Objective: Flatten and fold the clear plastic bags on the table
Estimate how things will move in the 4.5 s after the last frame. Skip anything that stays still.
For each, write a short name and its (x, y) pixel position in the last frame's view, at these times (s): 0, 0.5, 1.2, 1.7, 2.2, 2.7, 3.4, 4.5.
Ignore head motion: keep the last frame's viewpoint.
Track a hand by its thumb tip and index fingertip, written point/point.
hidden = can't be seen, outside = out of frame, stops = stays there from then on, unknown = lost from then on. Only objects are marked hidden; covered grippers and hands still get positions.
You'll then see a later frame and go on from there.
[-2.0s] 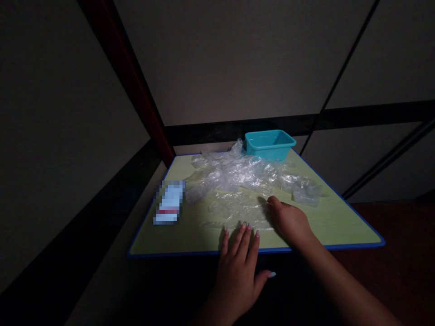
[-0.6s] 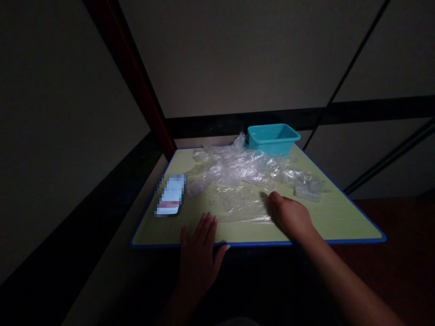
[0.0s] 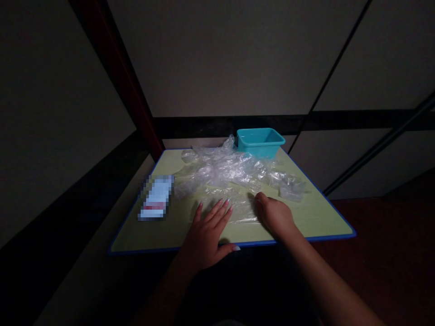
large clear plastic bag: (226, 206) (230, 202) (231, 204) (232, 206) (231, 203) (230, 204) (233, 208) (239, 213)
left hand: (235, 245)/(235, 210) (236, 247)/(235, 212) (230, 246)/(230, 209) (232, 249)/(230, 207) (228, 250)/(228, 210) (231, 251)/(228, 208) (264, 253)/(263, 216) (244, 212)/(243, 196)
right hand: (257, 201)/(258, 201) (265, 197)/(267, 193) (230, 235)/(236, 209) (256, 233)/(262, 208) (225, 216)/(230, 198) (255, 213)/(257, 196) (257, 243)/(253, 217) (262, 250)/(262, 222)

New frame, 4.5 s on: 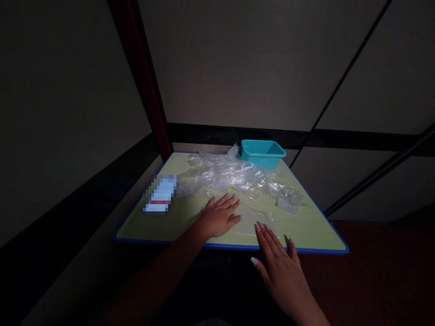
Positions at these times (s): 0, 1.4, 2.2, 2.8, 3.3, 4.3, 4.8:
large clear plastic bag: (237, 218) (234, 213) stops
left hand: (242, 217)/(242, 203) (222, 219)/(223, 200) unknown
right hand: (255, 256)/(258, 228) (256, 259)/(258, 228) (248, 236)/(248, 212) (268, 227)/(271, 209) (240, 226)/(240, 208) (263, 247)/(263, 222) (264, 250)/(262, 225)

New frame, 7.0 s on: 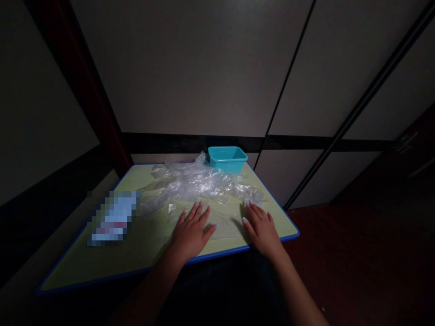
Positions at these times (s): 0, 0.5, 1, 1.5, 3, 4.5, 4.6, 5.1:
small folded clear plastic bag: (254, 197) (254, 206) stops
right hand: (245, 219)/(245, 205) (259, 233)/(253, 220) (259, 201)/(252, 196) (256, 193)/(255, 196) (231, 257)/(223, 236) (222, 209)/(223, 206) (216, 209)/(217, 205) (207, 216)/(210, 214)

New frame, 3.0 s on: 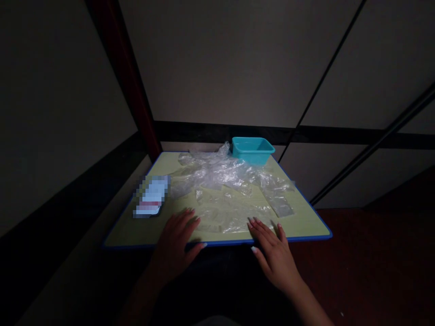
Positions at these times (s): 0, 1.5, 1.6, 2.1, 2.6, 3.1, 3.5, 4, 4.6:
left hand: (200, 241)/(200, 220) (242, 255)/(242, 229) (251, 259)/(249, 229) (251, 257)/(247, 226) stops
right hand: (255, 246)/(248, 225) (245, 200)/(247, 197) (239, 199)/(241, 196) (230, 205)/(233, 204) (236, 201)/(237, 203) (245, 205)/(245, 205) (243, 206)/(243, 205) (245, 206)/(246, 208) (245, 215)/(246, 216)

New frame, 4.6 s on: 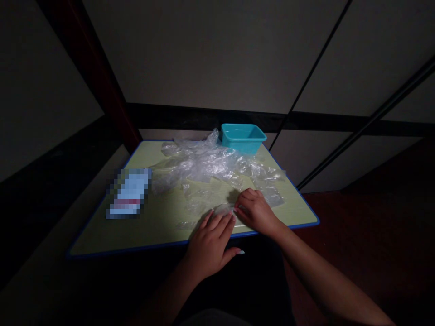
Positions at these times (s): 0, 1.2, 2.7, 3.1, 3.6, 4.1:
left hand: (241, 249)/(237, 221) (233, 238)/(228, 211) (238, 246)/(233, 217) (239, 245)/(230, 215) stops
right hand: (235, 208)/(236, 209) (227, 233)/(225, 207) (235, 193)/(231, 195) (208, 197)/(206, 190) (206, 199)/(209, 195) (212, 202)/(206, 194)

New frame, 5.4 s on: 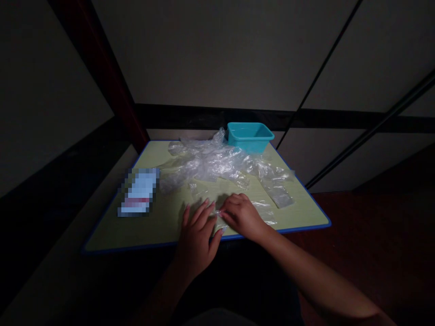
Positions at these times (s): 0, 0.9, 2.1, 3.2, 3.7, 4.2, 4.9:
left hand: (218, 227)/(222, 221) (209, 234)/(219, 226) (219, 251)/(216, 242) (244, 232)/(229, 204) (211, 233)/(198, 207) (241, 242)/(232, 206) (237, 236)/(233, 206)
right hand: (219, 213)/(221, 214) (241, 234)/(235, 216) (230, 228)/(229, 202) (236, 231)/(229, 203) (224, 241)/(230, 200) (231, 239)/(229, 203) (257, 214)/(258, 191)

